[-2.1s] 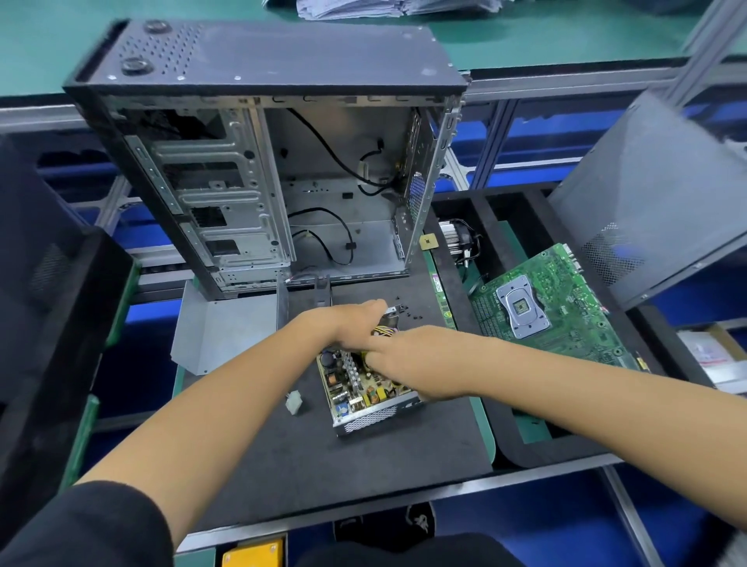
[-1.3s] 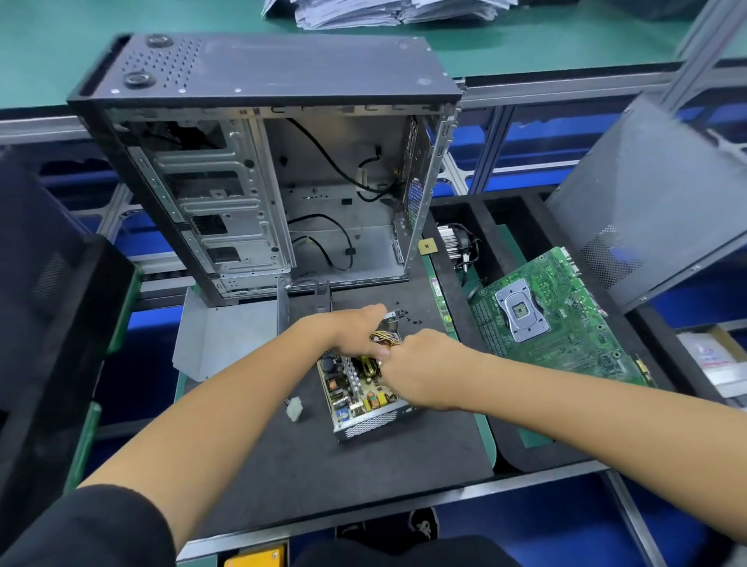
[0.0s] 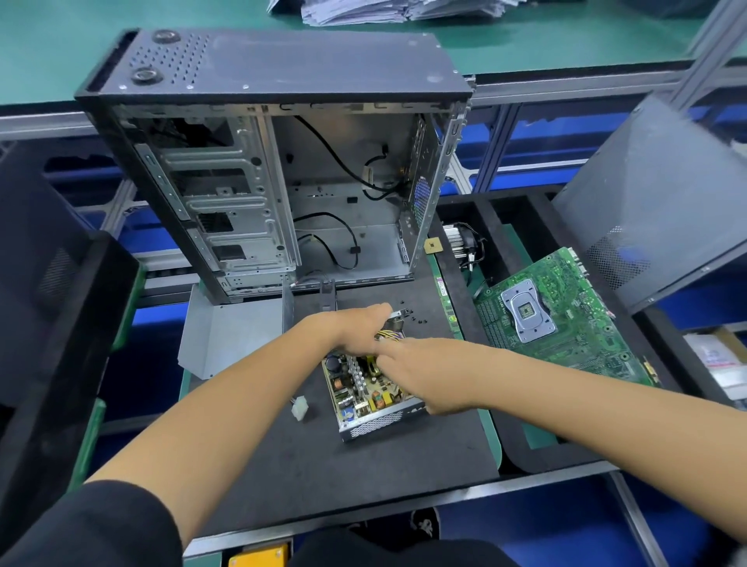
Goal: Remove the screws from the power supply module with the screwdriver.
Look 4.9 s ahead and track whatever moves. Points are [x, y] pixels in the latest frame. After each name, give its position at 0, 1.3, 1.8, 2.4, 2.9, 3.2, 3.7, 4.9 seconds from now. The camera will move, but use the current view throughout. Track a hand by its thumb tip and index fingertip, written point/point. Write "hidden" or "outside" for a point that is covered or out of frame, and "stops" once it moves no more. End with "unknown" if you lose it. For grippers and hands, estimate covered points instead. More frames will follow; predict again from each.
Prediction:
open power supply module with cables: [369, 388] [368, 389] [376, 381] [379, 379] [379, 383] [379, 380] [391, 369] [385, 376]
yellow and black screwdriver: hidden hidden [454, 310] [407, 296] [369, 322] [362, 310] [389, 281] [454, 293]
left hand: [387, 348]/[379, 329] [390, 348]/[383, 326] [398, 318]/[375, 328] [356, 331]/[355, 315] [315, 329]/[321, 331] [339, 314]/[331, 309] [363, 232]/[380, 279] [366, 325]/[375, 320]
right hand: [419, 383]/[396, 369] [404, 379]/[391, 368] [412, 281]/[441, 276] [404, 298]/[397, 307] [345, 347]/[356, 324] [358, 327]/[374, 318] [383, 294]/[396, 292] [422, 269]/[427, 273]

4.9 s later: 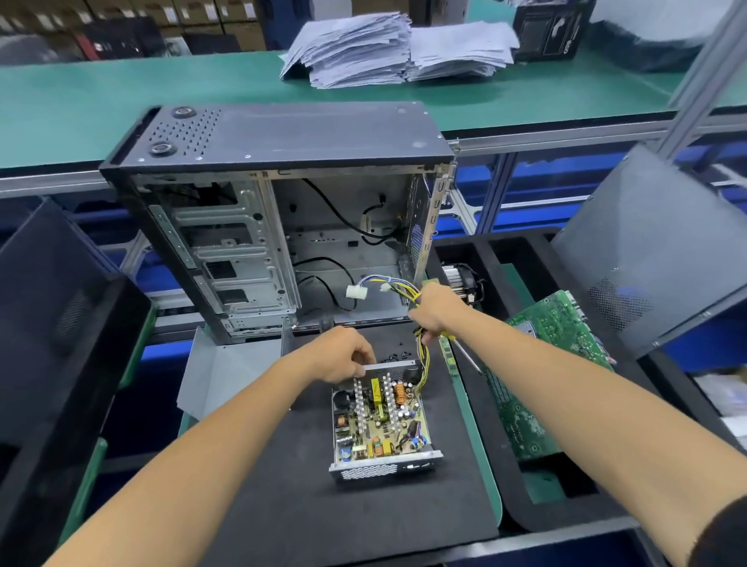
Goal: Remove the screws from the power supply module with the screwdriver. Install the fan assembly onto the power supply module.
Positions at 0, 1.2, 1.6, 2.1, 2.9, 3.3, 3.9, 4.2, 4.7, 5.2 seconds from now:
yellow and black screwdriver: [449, 337] [449, 354] [446, 356] [413, 331] [399, 335] [412, 341] [400, 326] [365, 300] [322, 282] [303, 304]
left hand: [363, 368]/[371, 363] [379, 377]/[371, 377] [379, 375]/[368, 376] [378, 332]/[379, 340] [366, 328]/[367, 338] [372, 334]/[371, 344] [364, 335]/[365, 344] [353, 314]/[364, 320] [309, 337]/[307, 338] [291, 348]/[295, 339]
right hand: [418, 312]/[422, 316] [398, 352]/[425, 368] [401, 359]/[414, 367] [421, 338]/[423, 341] [400, 344]/[408, 342] [416, 353]/[420, 346] [402, 335]/[410, 336] [356, 309]/[367, 309] [308, 278]/[321, 285] [293, 282]/[310, 294]

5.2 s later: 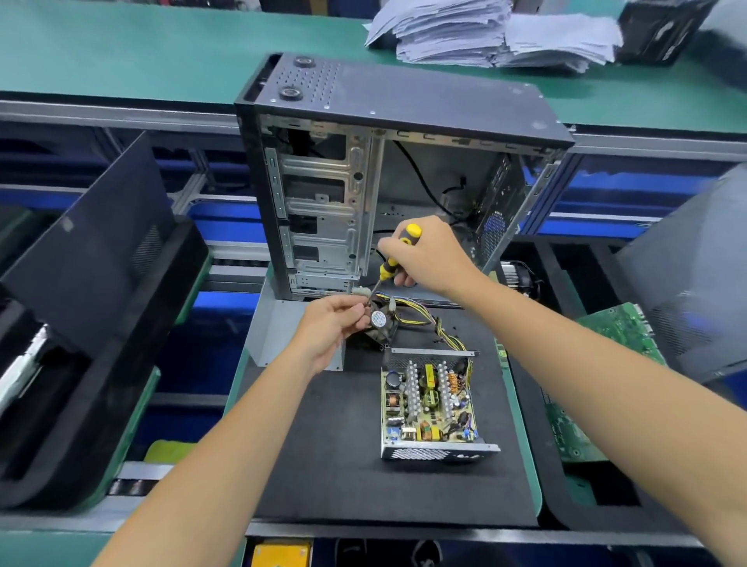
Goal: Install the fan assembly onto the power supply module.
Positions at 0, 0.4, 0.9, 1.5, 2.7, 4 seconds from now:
yellow and black screwdriver: [390, 267] [392, 272] [403, 271] [385, 308] [393, 332] [398, 328]
left hand: [360, 310]/[367, 302] [366, 312]/[371, 306] [375, 321]/[378, 312] [378, 354]/[379, 347] [404, 424]/[385, 380] [416, 437]/[396, 368]
right hand: [386, 244]/[398, 258] [388, 248]/[398, 264] [399, 253]/[411, 266] [366, 304]/[381, 306] [374, 332]/[388, 331] [379, 333]/[392, 330]

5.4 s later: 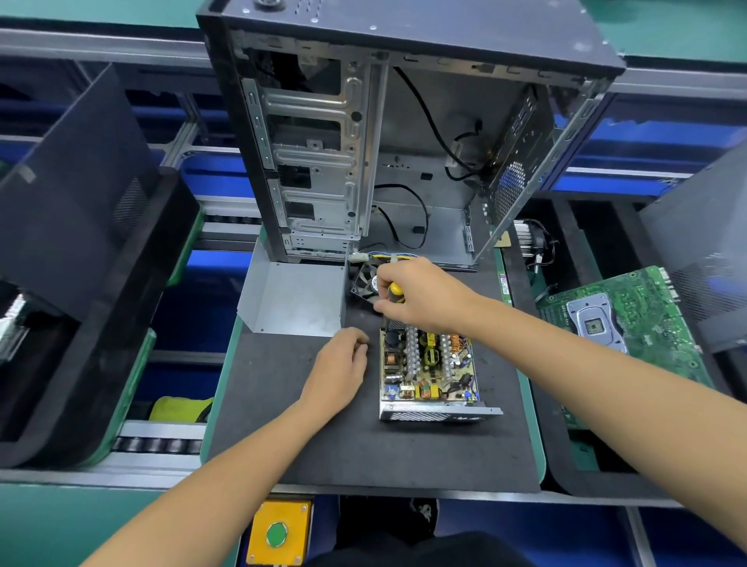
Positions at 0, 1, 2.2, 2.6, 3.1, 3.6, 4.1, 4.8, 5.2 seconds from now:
left hand: [361, 346]/[366, 342] [378, 335]/[379, 334] [378, 334]/[381, 335] [376, 335]/[383, 330] [379, 339]/[384, 332] [379, 336]/[381, 333] [378, 333]/[383, 323] [377, 342]/[378, 339] [377, 340]/[379, 338]

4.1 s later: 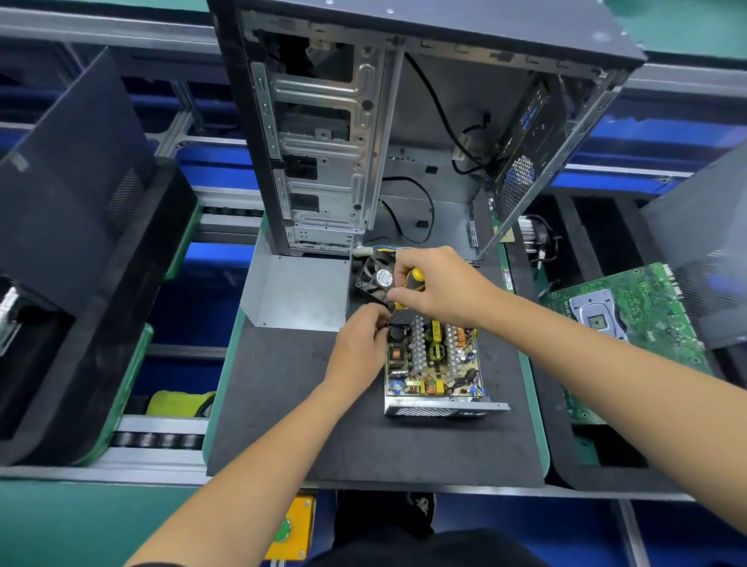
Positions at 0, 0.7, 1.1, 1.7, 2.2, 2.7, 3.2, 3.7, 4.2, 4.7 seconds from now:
yellow and black screwdriver: [407, 293] [402, 297] [400, 302] [391, 311] stops
left hand: [383, 328]/[388, 317] [382, 336]/[383, 334] [381, 335]/[383, 333] [382, 335]/[386, 331] [382, 336]/[384, 333] [379, 338]/[383, 335] [415, 385]/[387, 327] stops
right hand: [386, 291]/[402, 287] [384, 296]/[397, 293] [382, 303]/[396, 299] [371, 300]/[386, 290] [383, 288]/[396, 294] [396, 286]/[398, 291] [390, 287]/[399, 294] [387, 286]/[403, 290] [389, 290]/[405, 296] [389, 293]/[400, 298]

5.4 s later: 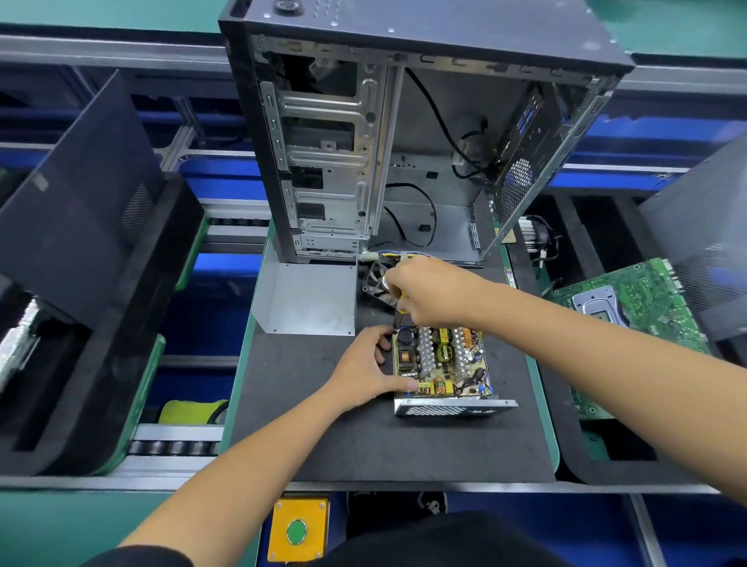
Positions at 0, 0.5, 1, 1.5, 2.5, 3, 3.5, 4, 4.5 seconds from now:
right hand: [401, 299]/[402, 295] [407, 293]/[406, 291] [401, 303]/[403, 299] [398, 303]/[403, 299] [391, 294]/[411, 294] [391, 293]/[411, 291] [391, 301]/[400, 295] [394, 295]/[402, 291] [385, 294]/[407, 290]

